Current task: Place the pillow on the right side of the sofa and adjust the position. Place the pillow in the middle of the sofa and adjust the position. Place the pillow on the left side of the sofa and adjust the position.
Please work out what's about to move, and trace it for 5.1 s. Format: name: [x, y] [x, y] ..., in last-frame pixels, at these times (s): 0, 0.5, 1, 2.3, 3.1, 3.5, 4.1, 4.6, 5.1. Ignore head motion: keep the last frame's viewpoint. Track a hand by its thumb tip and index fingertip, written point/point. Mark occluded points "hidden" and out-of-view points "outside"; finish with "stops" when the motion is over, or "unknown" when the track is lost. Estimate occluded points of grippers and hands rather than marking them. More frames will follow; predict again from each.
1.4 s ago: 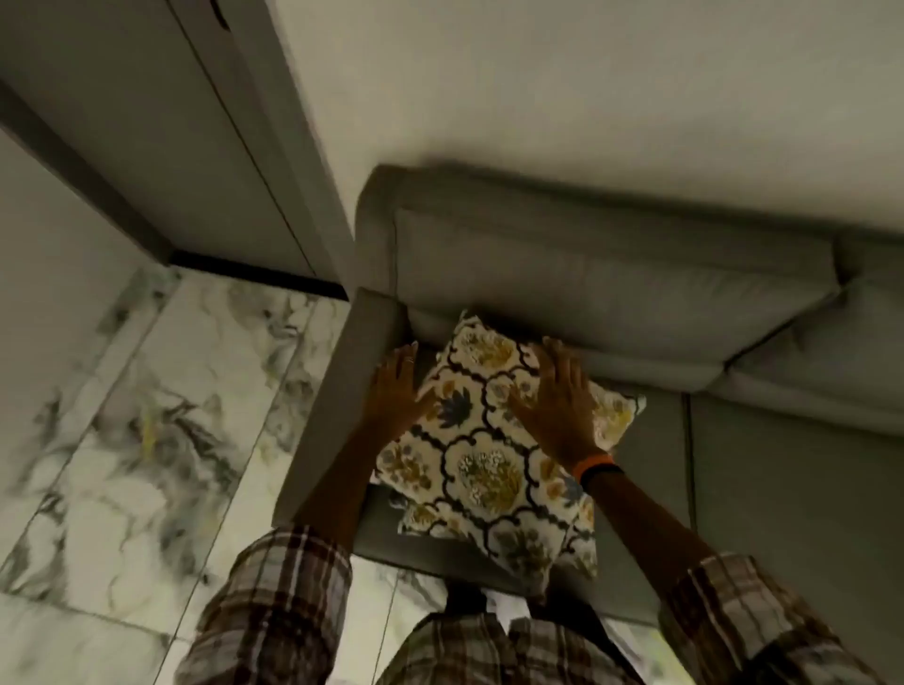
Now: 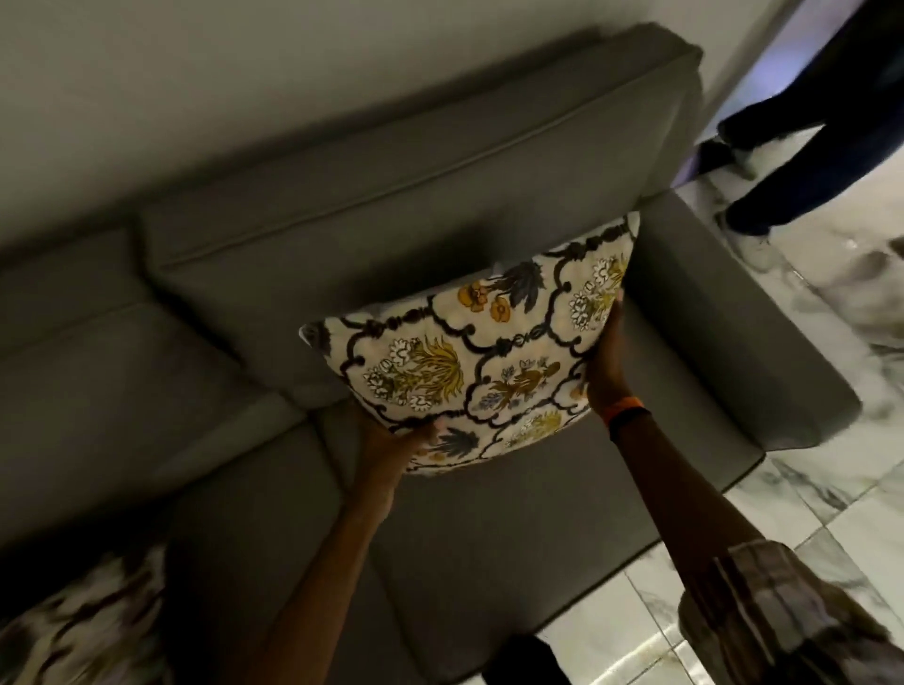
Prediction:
floral patterned pillow: [487, 353] [588, 275] [640, 235] hidden [464, 367] stops
floral patterned pillow: [88, 633] hidden hidden outside [314, 432] [313, 426] [384, 403] stops

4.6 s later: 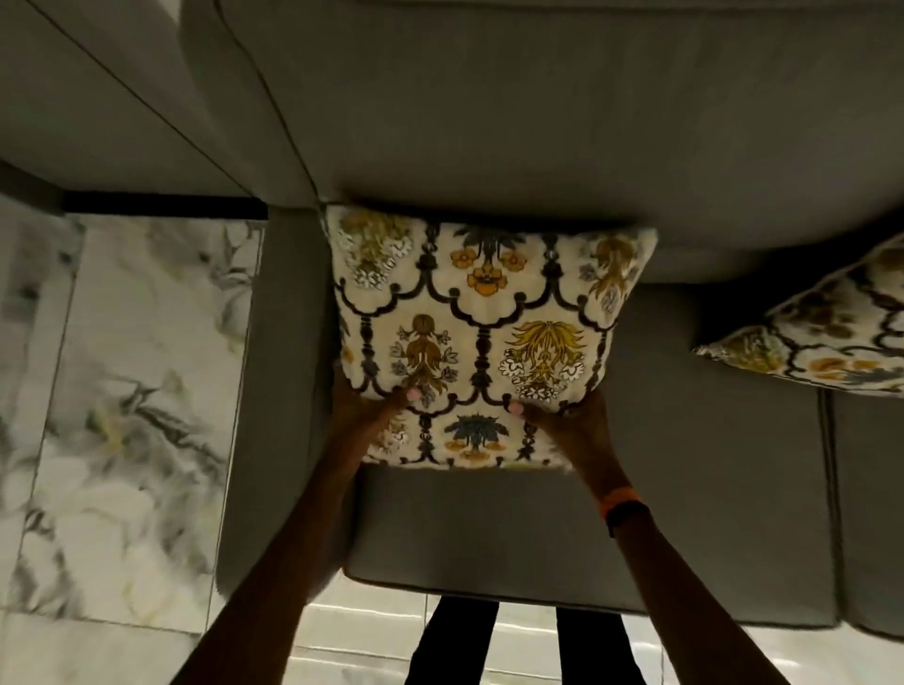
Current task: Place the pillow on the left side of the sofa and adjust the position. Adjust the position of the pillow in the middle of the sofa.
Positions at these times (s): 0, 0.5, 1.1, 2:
floral patterned pillow: [840, 328] [840, 328] [840, 328] [790, 284]
floral patterned pillow: [480, 339] [471, 292] [439, 294] [439, 294]
left hand: [415, 400]/[364, 353] [433, 355]/[386, 326] [531, 453]/[475, 404] [879, 358]/[862, 292]
right hand: [519, 419]/[547, 359] [512, 352]/[563, 310] [627, 437]/[662, 380] outside

